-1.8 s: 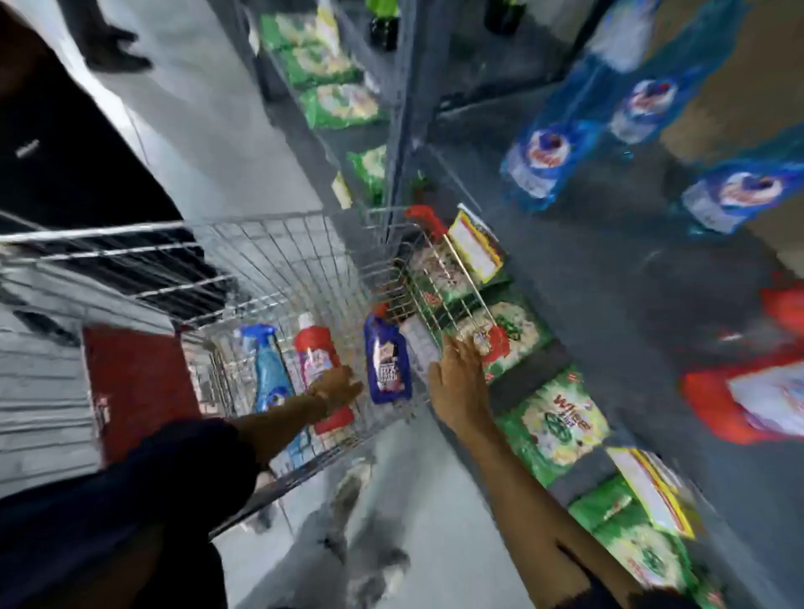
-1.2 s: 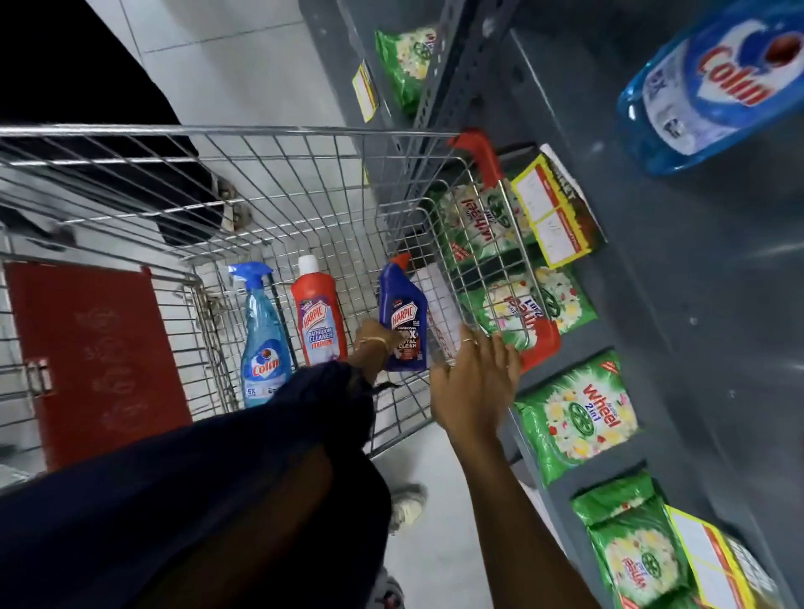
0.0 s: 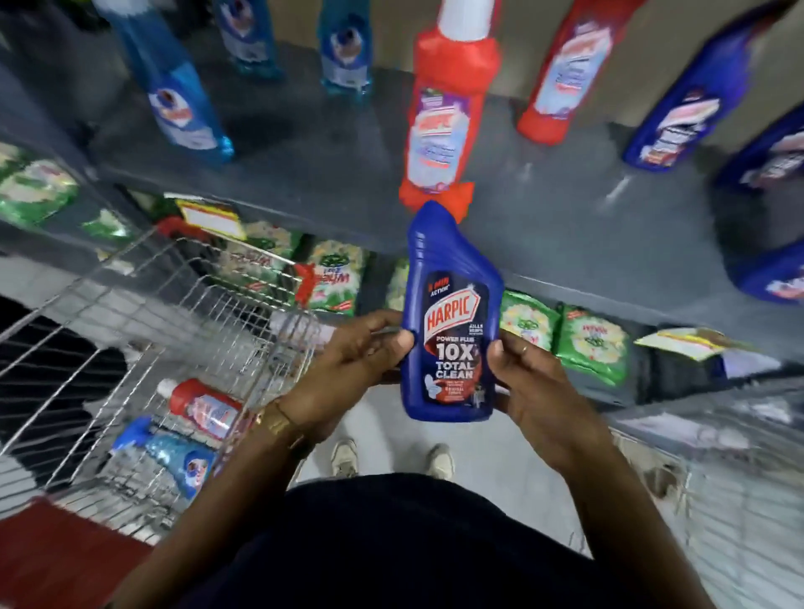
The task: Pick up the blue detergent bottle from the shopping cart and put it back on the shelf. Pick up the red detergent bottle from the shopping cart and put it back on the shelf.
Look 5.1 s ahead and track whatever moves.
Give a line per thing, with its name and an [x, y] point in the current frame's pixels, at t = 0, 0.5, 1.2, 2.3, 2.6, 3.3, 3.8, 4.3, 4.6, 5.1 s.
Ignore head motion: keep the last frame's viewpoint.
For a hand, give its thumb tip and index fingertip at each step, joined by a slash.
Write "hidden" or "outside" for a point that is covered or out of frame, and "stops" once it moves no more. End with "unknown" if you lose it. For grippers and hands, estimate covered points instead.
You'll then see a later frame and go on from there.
dark blue Harpic detergent bottle: [450, 320] [671, 229] [719, 203] hidden hidden hidden [692, 218] stops
red Harpic detergent bottle: [207, 409] [207, 409] [207, 409] [207, 409] [206, 404] [144, 286] [407, 299] [572, 183] [593, 156] [592, 143]
left hand: [407, 336]/[421, 331] [601, 258]/[611, 248] [666, 223]/[666, 207] unknown
right hand: [490, 345]/[467, 331] [668, 281]/[657, 259] [718, 243]/[725, 218] [233, 343]/[244, 348] [230, 343]/[237, 343] [190, 304]/[184, 313] [443, 327]/[421, 320] [561, 238]/[550, 217] [582, 208]/[574, 188] [603, 211]/[616, 186]

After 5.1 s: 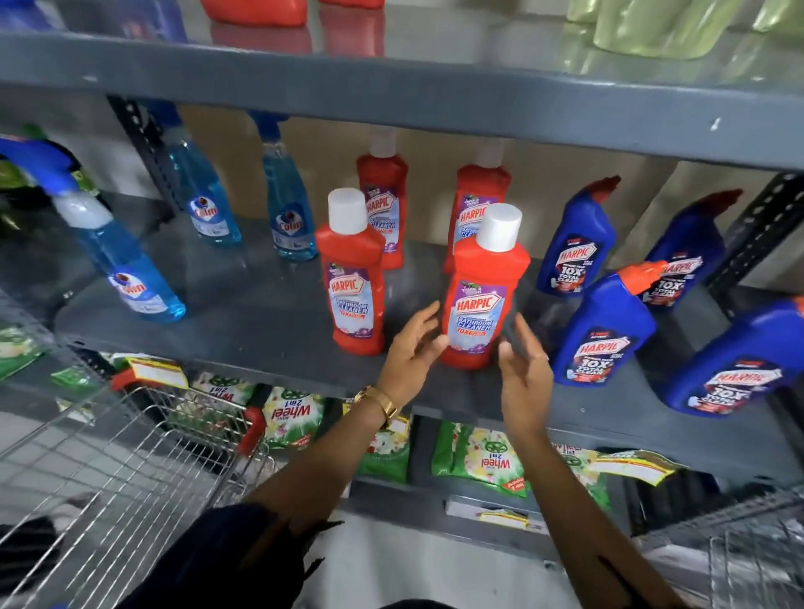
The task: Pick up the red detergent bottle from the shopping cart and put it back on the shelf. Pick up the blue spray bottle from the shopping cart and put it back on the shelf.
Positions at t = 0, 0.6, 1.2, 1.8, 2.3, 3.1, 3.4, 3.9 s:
blue Colin spray bottle: outside outside outside [83, 573] [137, 429] [238, 268] [240, 260] [233, 260]
left hand: [445, 339]/[437, 308] [155, 526]/[149, 515] outside [89, 608]/outside [94, 478]/[106, 459] [222, 298]/[222, 278] [223, 281]/[227, 270] [278, 324]/[202, 286]
right hand: [502, 345]/[512, 322] [165, 501]/[165, 508] [140, 566]/[142, 562] [102, 546]/[120, 526] [185, 446]/[173, 449] [262, 305]/[261, 291] [271, 297]/[275, 283] [360, 357]/[377, 361]

